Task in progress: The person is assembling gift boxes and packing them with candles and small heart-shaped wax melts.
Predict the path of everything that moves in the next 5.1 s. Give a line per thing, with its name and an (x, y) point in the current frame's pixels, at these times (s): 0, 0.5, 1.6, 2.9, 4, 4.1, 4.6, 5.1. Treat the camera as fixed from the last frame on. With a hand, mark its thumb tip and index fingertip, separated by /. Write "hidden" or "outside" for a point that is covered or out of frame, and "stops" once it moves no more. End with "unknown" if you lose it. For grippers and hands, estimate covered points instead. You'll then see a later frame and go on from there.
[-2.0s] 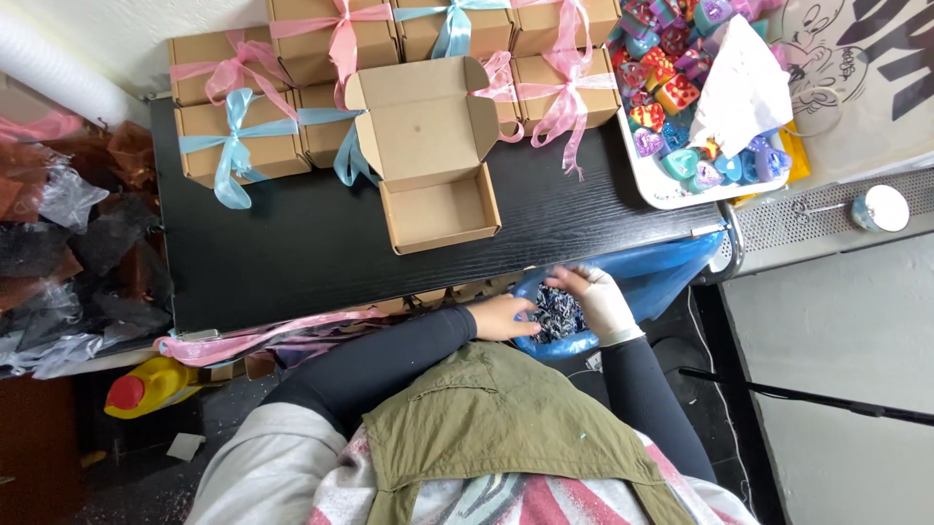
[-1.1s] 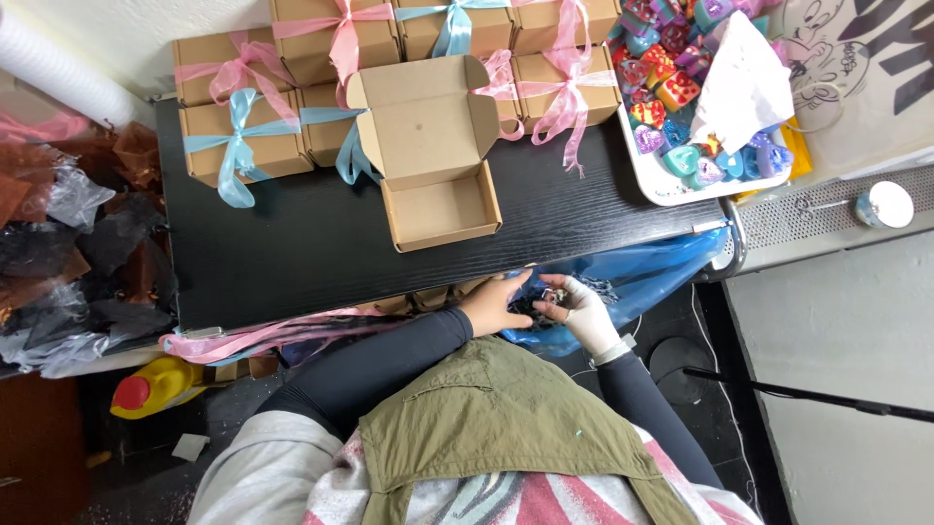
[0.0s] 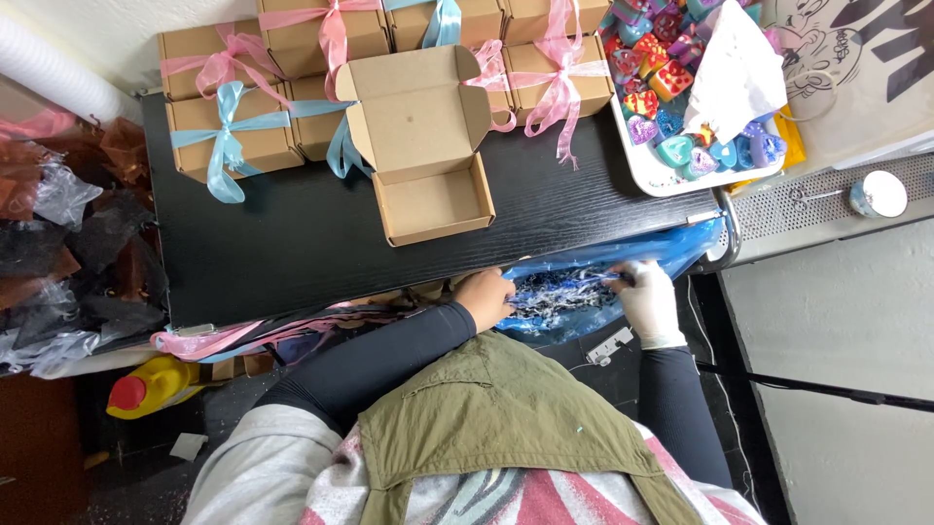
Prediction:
clump of blue shredded paper: (562, 289) (543, 288) (578, 289) (740, 276) (497, 283) (490, 278) hidden hidden
left hand: (515, 311)/(509, 299) (540, 320)/(528, 265) (516, 309)/(527, 295) (512, 312)/(516, 307) (486, 245)/(525, 266) (478, 243)/(502, 240) (468, 249)/(480, 212) (424, 221)/(475, 188)
right hand: (603, 283)/(613, 270) (570, 273)/(548, 268) (598, 292)/(582, 277) (785, 265)/(758, 255) (511, 300)/(498, 278) (508, 308)/(491, 280) (438, 291)/(406, 260) (405, 335)/(370, 308)

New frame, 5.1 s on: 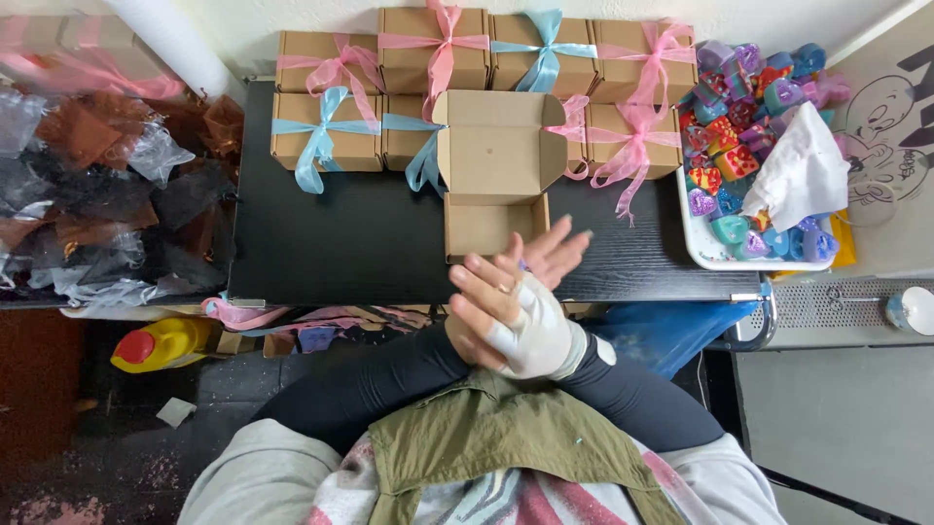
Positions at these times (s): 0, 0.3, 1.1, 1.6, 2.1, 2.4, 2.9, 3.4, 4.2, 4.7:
open cardboard box: (495, 182) (495, 182) (495, 182) (497, 219) (497, 214) (497, 215) (500, 217) (496, 217) (498, 219) (521, 195)
clump of blue shredded paper: hidden hidden (483, 215) (492, 258) (496, 254) (490, 259) (490, 260) (489, 262) (531, 234) (531, 234)
white wiping cloth: (801, 171) (801, 171) (801, 171) (801, 171) (801, 171) (801, 171) (801, 171) (801, 171) (801, 171) (813, 153)
left hand: (501, 232)/(553, 211) (468, 225)/(521, 212) (513, 208)/(504, 172) (478, 285)/(465, 278) (498, 317)/(467, 286) (470, 312)/(464, 268) (476, 308)/(451, 274) (473, 306)/(452, 271) (470, 309)/(462, 290) (497, 294)/(492, 234)
right hand: (470, 333)/(454, 299) (491, 283)/(480, 241) (520, 273)/(532, 238) (521, 316)/(530, 283) (497, 339)/(509, 284) (505, 330)/(517, 276) (511, 337)/(520, 269) (516, 331)/(519, 267) (533, 301)/(546, 269) (788, 151)/(844, 137)

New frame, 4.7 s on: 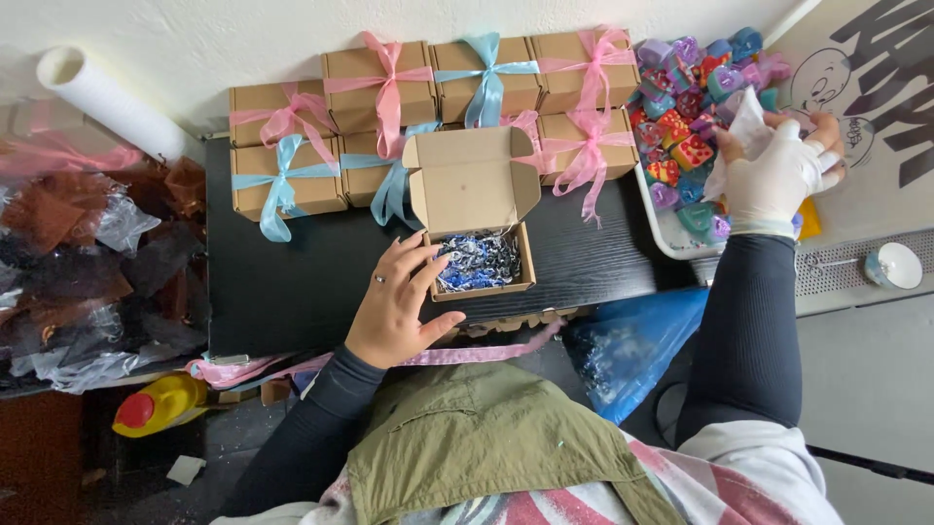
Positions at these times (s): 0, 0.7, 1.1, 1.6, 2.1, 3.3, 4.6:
white wiping cloth: (744, 139) (716, 178) (697, 206) (535, 307) (492, 281) (494, 373) (653, 303)
red square wax melt: hidden hidden (661, 189) (513, 338) (488, 293) (504, 323) (375, 283)
left hand: (462, 316)/(446, 259) (458, 311)/(433, 251) (438, 303)/(423, 265) (493, 358)/(525, 297) (490, 325)/(488, 270) (508, 358)/(509, 297) (413, 307)/(365, 263)
right hand: (720, 140)/(768, 121) (676, 165)/(726, 162) (648, 206)/(685, 190) (536, 358)/(524, 280) (525, 278)/(492, 241) (549, 267)/(496, 273) (647, 242)/(651, 274)

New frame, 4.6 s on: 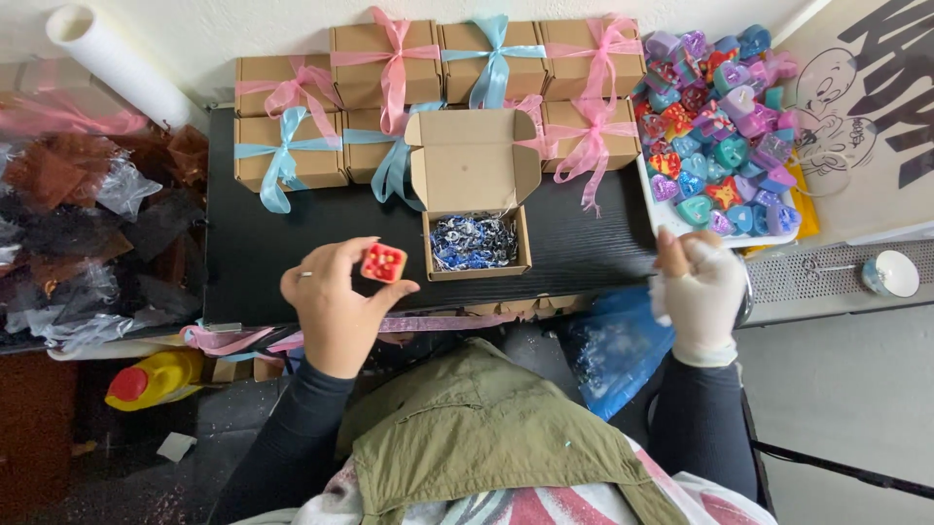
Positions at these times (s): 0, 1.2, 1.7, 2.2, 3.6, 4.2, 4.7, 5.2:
white wiping cloth: (664, 296) (575, 317) (548, 295) (511, 314) (503, 380) (521, 387) (692, 284) (709, 290)
red square wax melt: (384, 264) (352, 240) stops
teal heart wax melt: (695, 210) (541, 334) (488, 347) (475, 337) (511, 337) (504, 343) (382, 301) (362, 267)
left hand: (421, 290)/(374, 244) (490, 320)/(496, 279) (481, 359)/(505, 291) (478, 365)/(451, 247) (513, 360)/(523, 318) (490, 354)/(520, 323) (402, 317)/(376, 285) (382, 277)/(345, 255)
right hand: (658, 235)/(661, 268) (552, 353)/(547, 297) (554, 275)/(570, 260) (499, 346)/(477, 321) (511, 298)/(484, 303) (527, 347)/(493, 339) (708, 227)/(724, 246) (706, 232)/(746, 245)

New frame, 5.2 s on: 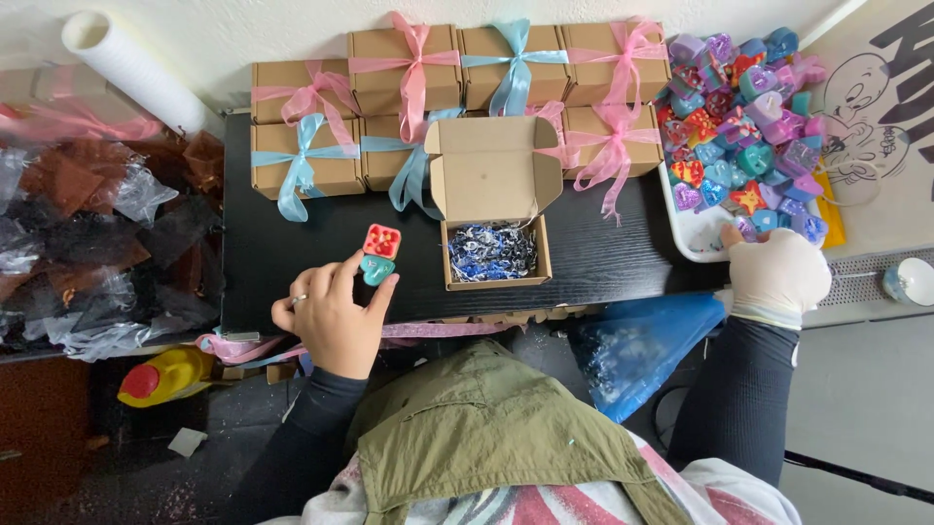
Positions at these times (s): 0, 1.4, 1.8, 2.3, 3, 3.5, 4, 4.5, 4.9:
white wiping cloth: (725, 298) (499, 323) (502, 305) (523, 330) (520, 390) (613, 270) (706, 172) stops
purple heart wax melt: (744, 229) (483, 337) (475, 331) (487, 360) (507, 353) (417, 306) (360, 276) (376, 271) (376, 271)
left hand: (395, 279)/(359, 256) (474, 362)/(487, 274) (504, 358)/(489, 276) (510, 395)/(510, 318) (511, 391)/(529, 322) (432, 321)/(419, 280) (367, 286)/(340, 260) (339, 259)/(297, 227) (207, 259)/(193, 218)
right hand: (723, 238)/(764, 253) (500, 354)/(486, 317) (494, 356)/(492, 319) (524, 296)/(515, 287) (533, 357)/(489, 338) (618, 279)/(656, 230) (687, 194)/(734, 157) (567, 238)/(565, 226) (562, 240)/(559, 233)

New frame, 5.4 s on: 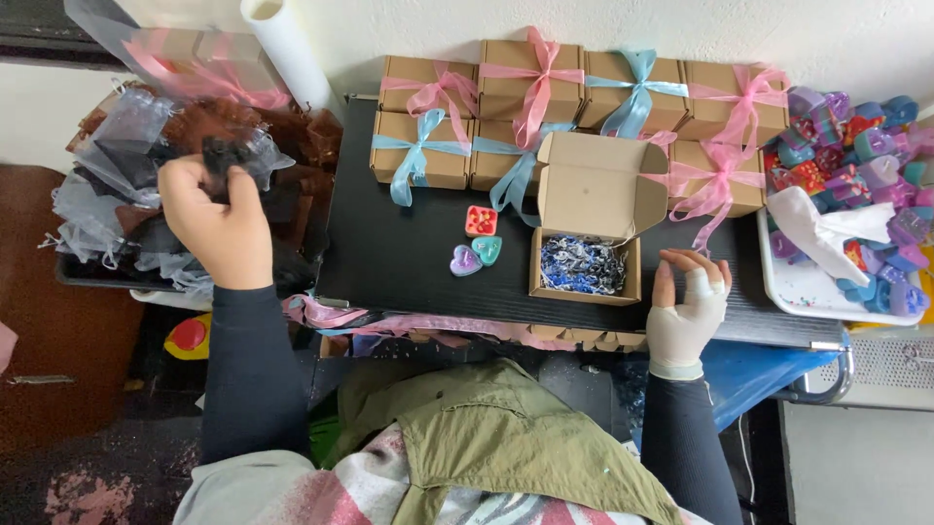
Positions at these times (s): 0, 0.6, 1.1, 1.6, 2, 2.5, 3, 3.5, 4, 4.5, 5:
gray organza bag: (266, 155) (268, 145) (248, 126) (264, 145) (277, 160) (293, 177) (333, 186) (365, 225) (370, 258) (420, 298) (502, 372)
gray organza bag: hidden hidden hidden (227, 108) (229, 107) (354, 126) (365, 190) (417, 221) (436, 238) (495, 270) (578, 383)
left hand: (238, 159)/(223, 174) (277, 176)/(259, 146) (221, 138)/(229, 116) (284, 161)/(271, 125) (285, 154)/(260, 125) (295, 141)/(310, 114) (347, 163)/(322, 162) (391, 188)/(363, 183) (371, 204)/(370, 199) (441, 257)/(431, 250) (543, 338)/(542, 333)
right hand: (664, 264)/(665, 257) (672, 263)/(671, 258) (671, 261)/(668, 257) (671, 260)/(668, 255) (673, 261)/(669, 256) (675, 260)/(672, 254) (651, 258)/(646, 255) (654, 257)/(650, 258) (665, 263)/(656, 266) (695, 271)/(681, 271) (606, 360)/(604, 354)

